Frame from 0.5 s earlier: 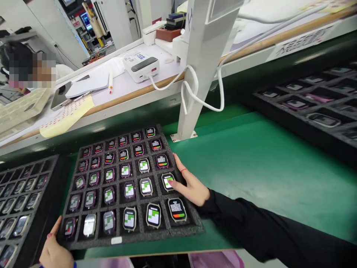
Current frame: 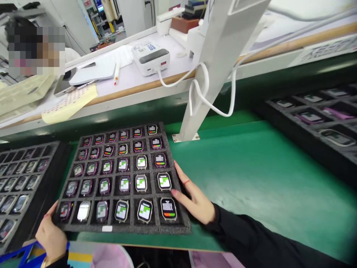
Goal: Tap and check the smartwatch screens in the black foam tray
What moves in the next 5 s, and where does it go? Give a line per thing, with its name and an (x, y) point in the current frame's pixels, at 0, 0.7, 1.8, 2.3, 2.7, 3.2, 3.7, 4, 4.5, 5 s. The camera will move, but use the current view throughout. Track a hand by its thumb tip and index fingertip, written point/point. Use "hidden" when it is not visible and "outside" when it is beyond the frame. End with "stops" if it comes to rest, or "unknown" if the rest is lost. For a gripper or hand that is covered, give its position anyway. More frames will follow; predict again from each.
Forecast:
black foam tray of smartwatches: (123, 179) (122, 178) (121, 176) (133, 187) (127, 193) (132, 193) (134, 192) (134, 193) (131, 195) (128, 193)
right hand: (173, 188)/(175, 162) (168, 151)/(167, 147) (169, 203)/(174, 174) (175, 224)/(178, 196) (160, 172)/(167, 153) (166, 173)/(172, 153) (167, 165)/(156, 156) (165, 165)/(153, 156) (145, 172)/(136, 163) (130, 174)/(121, 165)

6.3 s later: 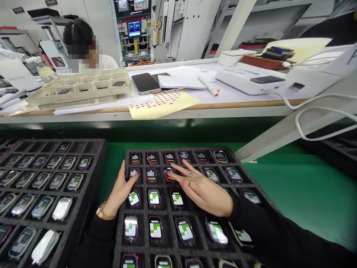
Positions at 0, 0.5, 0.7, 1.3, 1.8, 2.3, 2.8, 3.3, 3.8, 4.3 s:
left hand: (136, 172)/(126, 159) (136, 170)/(129, 156) (137, 170)/(133, 158) (139, 171)/(137, 159) (138, 170)/(132, 156) (134, 167)/(129, 156) (130, 163)/(125, 155) stops
right hand: (181, 184)/(164, 175) (164, 186)/(150, 178) (162, 189)/(149, 180) (168, 174)/(157, 166) (162, 168)/(153, 160) (167, 164)/(157, 156) (179, 166)/(169, 158) (197, 165)/(185, 157) (188, 187)/(171, 175) (215, 171)/(198, 162)

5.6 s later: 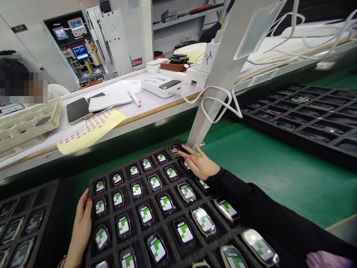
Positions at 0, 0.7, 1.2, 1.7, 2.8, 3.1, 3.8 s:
black foam tray of smartwatches: (162, 212) (161, 207) (137, 205) (133, 219) stops
purple smartwatch: hidden hidden outside outside outside outside (50, 242)
right hand: (186, 158)/(175, 155) (222, 187)/(209, 173) (180, 165)/(176, 156) (198, 188)/(206, 199) (198, 195)/(198, 199) (175, 203)/(179, 211) (90, 225)/(91, 214)

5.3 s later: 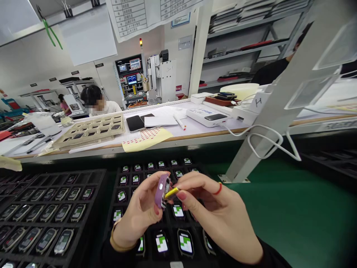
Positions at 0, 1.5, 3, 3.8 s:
purple smartwatch: (162, 191) (168, 202) (155, 169) (152, 170)
silver smartwatch: hidden (236, 239) (172, 169) (171, 169)
left hand: (162, 208)/(165, 174) (174, 210)/(165, 192) (156, 175)/(154, 160) (155, 172)/(153, 162)
right hand: (176, 190)/(176, 195) (232, 217)/(242, 238) (166, 168)/(160, 163) (164, 171)/(160, 162)

